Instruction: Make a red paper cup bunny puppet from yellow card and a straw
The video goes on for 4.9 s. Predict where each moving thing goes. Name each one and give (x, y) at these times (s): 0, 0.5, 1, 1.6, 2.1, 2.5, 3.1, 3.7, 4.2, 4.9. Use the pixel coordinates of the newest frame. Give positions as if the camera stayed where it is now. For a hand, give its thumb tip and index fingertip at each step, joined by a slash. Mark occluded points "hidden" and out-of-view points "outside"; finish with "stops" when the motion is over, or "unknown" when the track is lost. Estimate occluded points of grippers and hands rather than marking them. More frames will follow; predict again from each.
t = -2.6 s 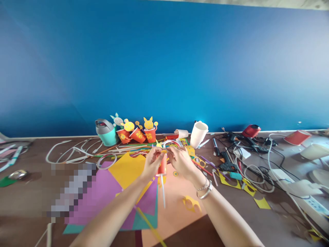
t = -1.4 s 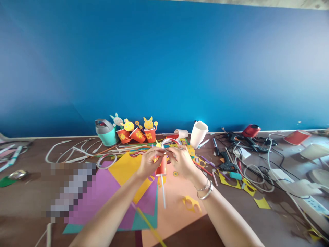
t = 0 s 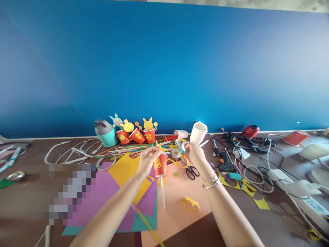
white tape roll: (183, 148) (193, 156) stops
left hand: (162, 151)/(160, 151) (163, 151)/(162, 153) (160, 149)/(160, 151) (165, 152)/(165, 153) (164, 152)/(164, 154) (167, 153)/(165, 157) (167, 154)/(165, 157) (166, 154)/(165, 156) (165, 154)/(165, 156) (167, 156)/(167, 157)
right hand: (187, 151)/(184, 152) (170, 150)/(168, 151) (170, 148)/(170, 150) (168, 150)/(167, 152) (166, 151)/(169, 151) (166, 151)/(167, 155) (166, 150)/(166, 155) (166, 149)/(166, 154) (166, 151)/(164, 153) (169, 153)/(165, 157)

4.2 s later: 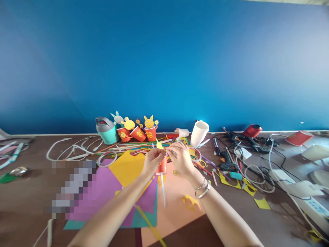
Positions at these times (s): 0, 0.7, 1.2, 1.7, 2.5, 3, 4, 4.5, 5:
red paper cup bunny puppet: (161, 165) (161, 165) (161, 165) (161, 165) (161, 165) (161, 165) (161, 165) (161, 163) (161, 156)
small yellow card paw circle: hidden hidden hidden hidden (168, 150) (167, 149) (168, 150) (171, 145) (174, 143)
left hand: (166, 153)/(166, 155) (167, 155)/(168, 156) (168, 156)/(168, 157) (167, 155)/(168, 157) (165, 150)/(165, 152) (165, 150)/(164, 155) (165, 152)/(164, 154) (164, 155)/(153, 154) (165, 154)/(157, 149)
right hand: (167, 150)/(165, 151) (169, 151)/(166, 155) (170, 152)/(167, 156) (172, 150)/(170, 153) (169, 152)/(170, 153) (167, 150)/(168, 152) (170, 153)/(169, 153) (172, 144)/(174, 149) (175, 141)/(176, 145)

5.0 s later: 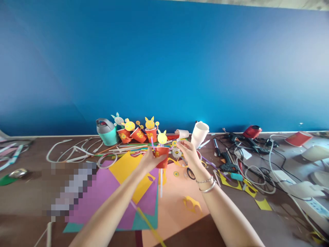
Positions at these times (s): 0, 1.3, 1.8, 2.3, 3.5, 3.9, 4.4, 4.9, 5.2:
small yellow card paw circle: (174, 144) (181, 142) (184, 146) (184, 147) (183, 145) (181, 143) stops
left hand: (165, 155)/(158, 151) (169, 156)/(165, 148) (170, 158)/(166, 149) stops
right hand: (176, 142)/(177, 146) (183, 141)/(184, 144) (185, 144)/(188, 147) (185, 146)/(189, 147) (183, 146)/(189, 143) (183, 144)/(188, 139) (181, 141)/(181, 145) stops

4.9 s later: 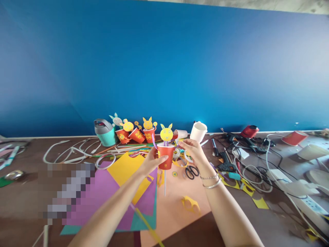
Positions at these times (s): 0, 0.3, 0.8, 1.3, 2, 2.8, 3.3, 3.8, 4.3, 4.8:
red paper cup bunny puppet: (165, 156) (165, 156) (167, 159) (165, 156) (160, 159) stops
white tape roll: (191, 156) (191, 156) (191, 156) (191, 156) (191, 156) (191, 156) (190, 154) (176, 148) (169, 151) (172, 152)
small yellow card paw circle: (177, 142) (177, 141) (178, 143) (177, 142) (170, 151) hidden hidden hidden hidden hidden
small yellow card paw circle: (175, 174) (175, 174) (175, 174) (175, 174) (174, 173) (166, 157) hidden hidden hidden hidden
left hand: (168, 156)/(165, 147) (168, 155)/(165, 147) (169, 158)/(167, 147) (167, 155)/(165, 147) (163, 158)/(153, 152) (169, 161)/(169, 158) (167, 158)/(168, 160) (166, 158)/(168, 158) (165, 158)/(168, 159) (166, 160)/(167, 163)
right hand: (178, 142)/(179, 145) (178, 141)/(177, 145) (179, 143)/(180, 149) (178, 140)/(180, 148) (178, 173)/(176, 171) (168, 158)/(168, 152) (193, 159)/(190, 157) (178, 152)/(178, 153) (172, 157)/(172, 159) (178, 154)/(174, 154)

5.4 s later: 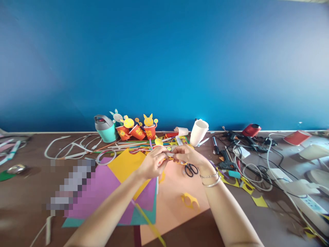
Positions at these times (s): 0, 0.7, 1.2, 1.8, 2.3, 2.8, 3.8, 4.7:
small yellow card paw circle: hidden hidden hidden hidden hidden (161, 145) (159, 145) (154, 154)
left hand: (167, 159)/(169, 161) (168, 161)/(172, 162) (167, 160)/(171, 160) (166, 157)/(167, 159) (166, 156)/(166, 159) (161, 147)/(162, 151) (159, 147)/(159, 148) (164, 151)/(163, 152)
right hand: (173, 157)/(175, 159) (175, 157)/(176, 158) (175, 154)/(174, 158) (174, 152)/(172, 155) (171, 151)/(170, 149) (172, 147)/(172, 152) (171, 151)/(169, 153) (167, 152)/(166, 154)

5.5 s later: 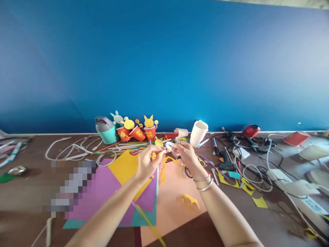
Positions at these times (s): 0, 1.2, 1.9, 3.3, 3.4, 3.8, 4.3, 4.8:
small yellow card paw circle: (154, 156) (161, 146) (165, 150) hidden hidden (165, 149) stops
left hand: (162, 152)/(161, 153) (163, 149)/(163, 151) (166, 155)/(167, 156) (170, 154)/(168, 156) (168, 152)/(166, 155) (166, 152)/(165, 154) stops
right hand: (175, 146)/(174, 151) (168, 149)/(167, 151) (169, 151)/(168, 154) (167, 149)/(168, 152) (168, 146)/(168, 153) (166, 150)/(168, 155) (169, 147)/(167, 150) (167, 148)/(165, 150)

